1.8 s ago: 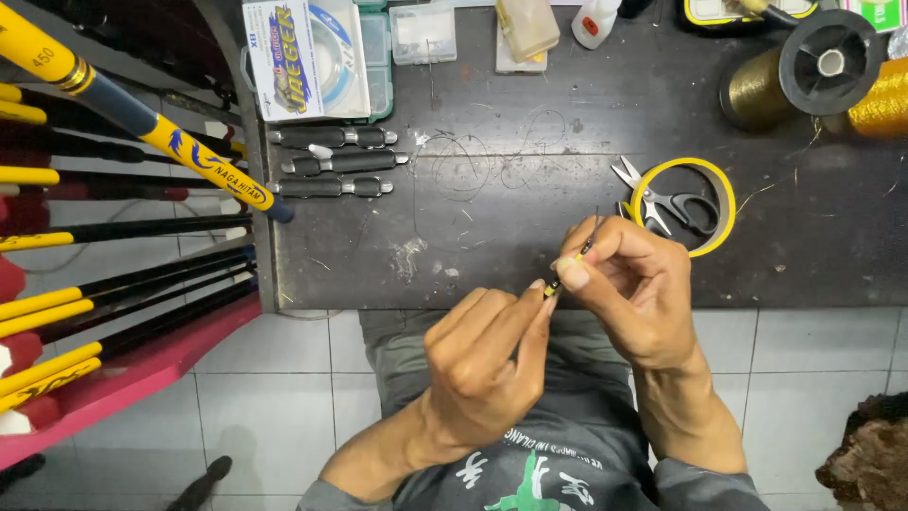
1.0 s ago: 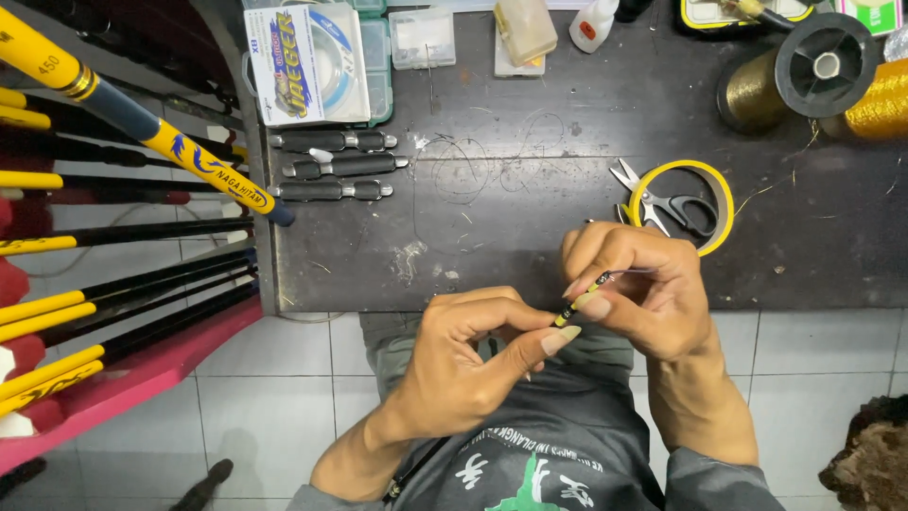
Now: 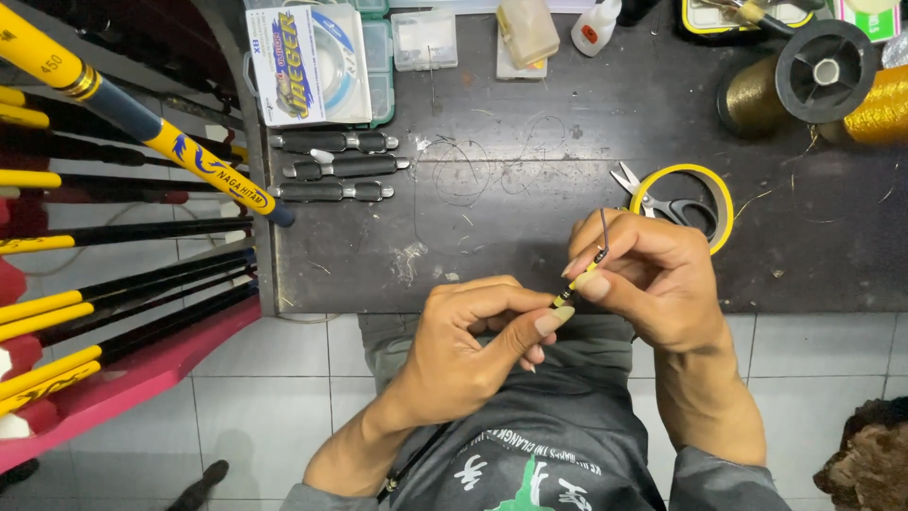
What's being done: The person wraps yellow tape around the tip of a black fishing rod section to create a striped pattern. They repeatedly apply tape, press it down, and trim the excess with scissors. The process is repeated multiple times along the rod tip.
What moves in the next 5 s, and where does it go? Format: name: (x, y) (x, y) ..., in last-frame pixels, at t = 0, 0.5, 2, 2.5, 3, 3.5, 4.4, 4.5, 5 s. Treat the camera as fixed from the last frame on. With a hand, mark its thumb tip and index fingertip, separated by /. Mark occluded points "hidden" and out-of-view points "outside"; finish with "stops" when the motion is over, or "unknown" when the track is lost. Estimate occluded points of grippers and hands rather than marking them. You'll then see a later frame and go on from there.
left hand: (553, 320)/(564, 316) (559, 310)/(554, 303) (559, 310)/(560, 299) (561, 315)/(549, 302) (561, 317)/(547, 306) (564, 322)/(559, 316) (552, 314)/(551, 299) (548, 311)/(551, 296) (548, 307)/(547, 292)
right hand: (579, 279)/(583, 278) (582, 278)/(585, 277) (583, 279)/(581, 269) (599, 272)/(585, 262) (578, 277)/(573, 271) (575, 283)/(570, 287) (587, 260)/(580, 264) (586, 260)/(590, 270) (573, 267)/(582, 267)

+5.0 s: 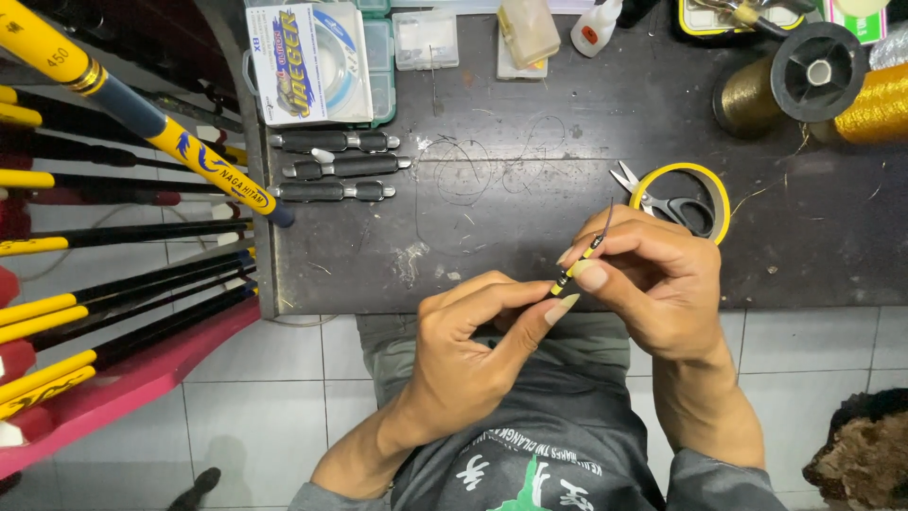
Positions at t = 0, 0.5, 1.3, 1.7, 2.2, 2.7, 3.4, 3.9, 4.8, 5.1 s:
black fishing rod section with yellow stripes: (562, 282) (541, 296) (511, 311) (521, 308) (533, 309) (538, 229) (538, 247) (557, 222) (541, 262) (568, 253)
roll of yellow tape: (680, 207) (680, 207) (680, 207) (680, 207) (680, 207) (697, 213) (626, 252) (604, 244) (638, 245) (623, 245)
left hand: (558, 306)/(556, 291) (528, 345)/(520, 297) (474, 381)/(468, 373) (512, 351)/(501, 337) (529, 342)/(480, 358) (539, 254)/(535, 247) (535, 258)/(536, 227) (536, 257)/(544, 232) (557, 284)/(521, 280) (541, 274)/(567, 285)
right hand: (580, 266)/(589, 267) (594, 235)/(605, 241) (619, 172)/(604, 186) (592, 218)/(597, 239) (612, 204)/(613, 227) (641, 244)/(668, 234) (657, 285)/(649, 277) (621, 277)/(611, 271) (632, 272)/(651, 309) (611, 273)/(627, 307)

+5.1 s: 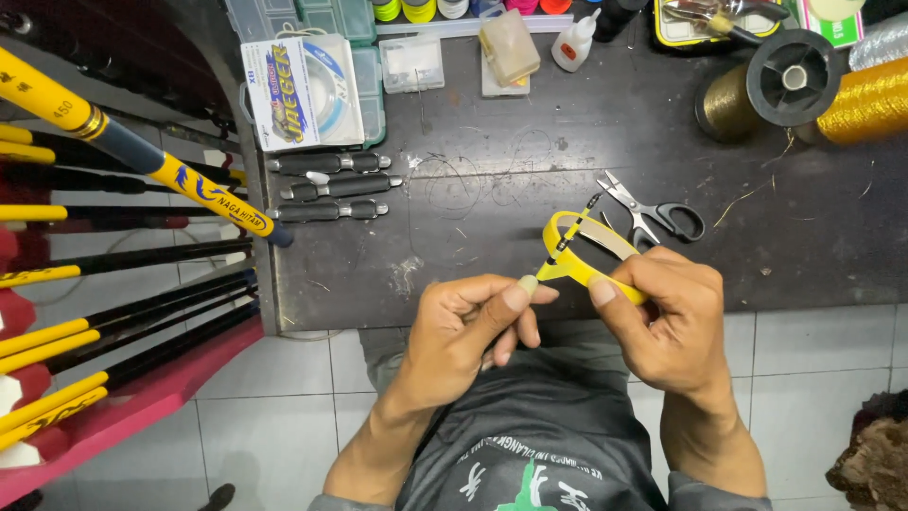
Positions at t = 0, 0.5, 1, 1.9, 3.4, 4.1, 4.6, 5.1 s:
black fishing rod section with yellow stripes: (548, 265) (547, 269) (548, 268) (544, 279) (531, 317) (532, 319) (531, 319) (537, 309)
roll of yellow tape: (594, 257) (582, 256) (581, 254) (535, 246) (500, 285) (500, 287) (500, 290) (524, 269)
left hand: (522, 287)/(549, 296) (524, 287)/(545, 304) (531, 299)/(532, 298) (530, 313)/(531, 289) (532, 355)/(529, 340) (533, 353)/(536, 345) (530, 349)/(540, 347) (537, 354)/(531, 315)
right hand: (592, 283)/(610, 315) (577, 285)/(603, 321) (570, 275)/(593, 312) (558, 262)/(549, 260) (543, 307)/(533, 305) (546, 303)/(531, 310) (546, 299)/(530, 306) (564, 281)/(551, 280)

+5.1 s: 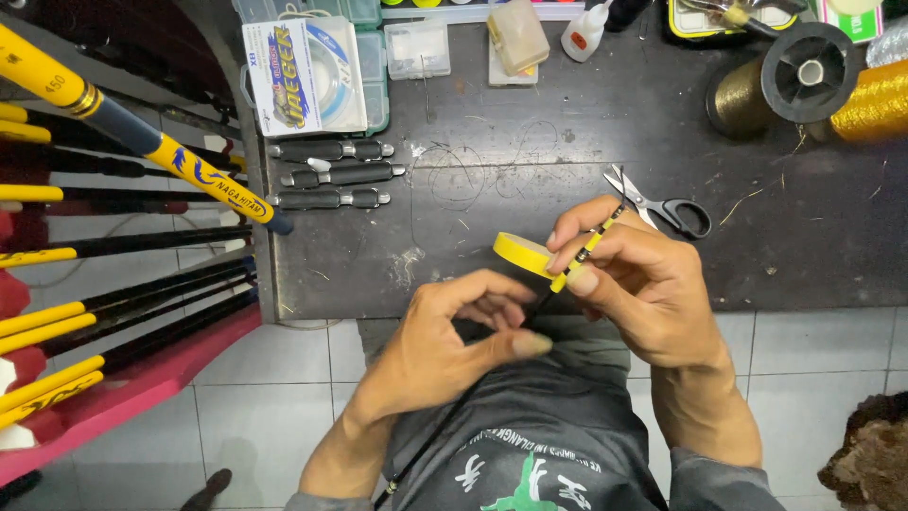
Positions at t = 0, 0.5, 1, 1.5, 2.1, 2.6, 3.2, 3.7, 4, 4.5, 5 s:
black fishing rod section with yellow stripes: (542, 299) (553, 236) (515, 248) (521, 261) (544, 281) (552, 281) (519, 256) (523, 255) (546, 259) (552, 269) (527, 303)
roll of yellow tape: (532, 257) (581, 250) (548, 258) (548, 268) (574, 280) (581, 281) (542, 250) (662, 189) (677, 193) stops
black-handled scissors: (653, 207) (653, 207) (654, 208) (666, 207) (657, 272) (637, 270) (662, 195) stops
left hand: (541, 346)/(535, 306) (533, 262)/(536, 294) (529, 266)/(529, 258) (541, 279)/(530, 273) (564, 292)/(557, 282) (575, 293)/(571, 284) (540, 265)/(531, 258) (532, 277)/(490, 194) (541, 283)/(502, 197) (535, 299)/(500, 204) (517, 357)/(510, 340)
right hand: (571, 272)/(557, 271) (579, 263)/(569, 237) (666, 263)/(681, 207) (681, 245)/(682, 194) (710, 275)/(655, 234) (709, 264)/(681, 269) (659, 233)/(672, 174) (637, 236)/(642, 232) (630, 249)/(615, 237) (570, 258)/(543, 263) (561, 262)/(549, 240)

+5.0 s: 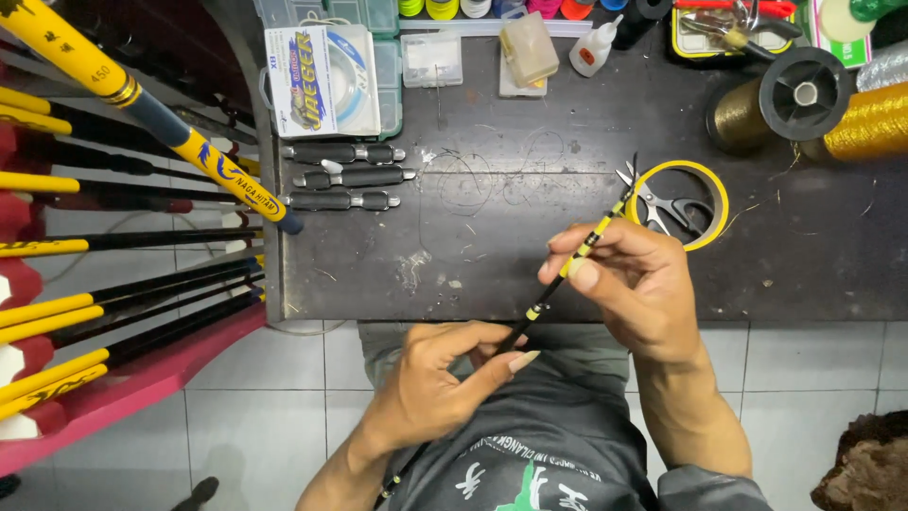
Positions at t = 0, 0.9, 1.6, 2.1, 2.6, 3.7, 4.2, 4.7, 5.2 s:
black fishing rod section with yellow stripes: (536, 308) (550, 317) (547, 315) (554, 314) (552, 316) (558, 313) (556, 314) (541, 304) (538, 304)
left hand: (526, 361)/(519, 344) (546, 356)/(531, 342) (544, 340)/(535, 331) (538, 344)/(543, 334) (550, 341)/(538, 332) (549, 331)/(535, 329) (545, 336)/(536, 333) (538, 326)/(525, 319) (553, 335)/(526, 316)
right hand: (571, 268)/(559, 247) (576, 289)/(564, 288) (570, 288)/(573, 292) (584, 284)/(579, 288) (580, 293)/(565, 283) (583, 288)/(584, 294) (572, 292)/(598, 301) (605, 255)/(587, 242) (587, 247)/(598, 256)

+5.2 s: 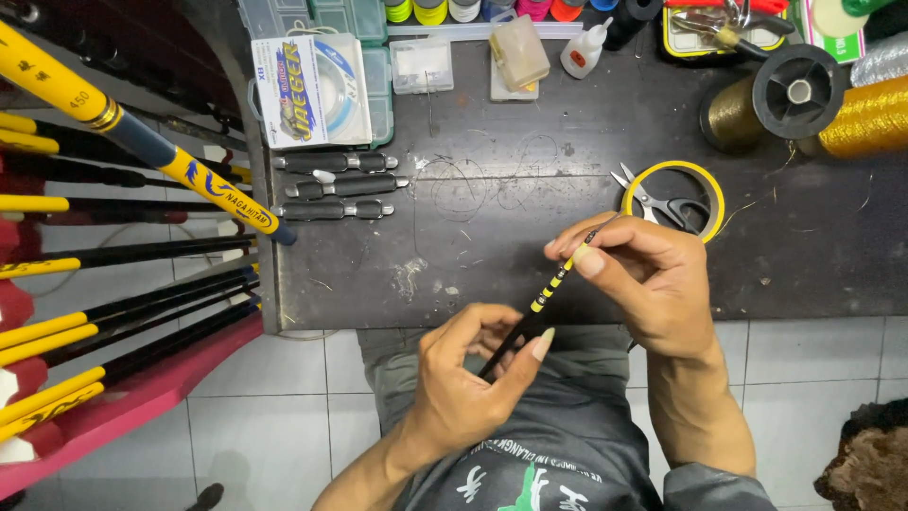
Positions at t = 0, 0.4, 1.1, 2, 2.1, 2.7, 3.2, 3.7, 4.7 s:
black fishing rod section with yellow stripes: (532, 312) (561, 289) (556, 297) (560, 271) (561, 270) (561, 278) (566, 286) (563, 277) (553, 258)
left hand: (548, 343)/(521, 325) (568, 304)/(569, 303) (552, 308)/(554, 300) (554, 301)/(562, 295) (555, 300)/(563, 297) (553, 313)/(565, 304) (558, 309)/(568, 289) (559, 292)/(567, 274) (540, 270)/(543, 258)
right hand: (580, 254)/(591, 263) (584, 264)/(595, 274) (617, 218)/(626, 233) unknown

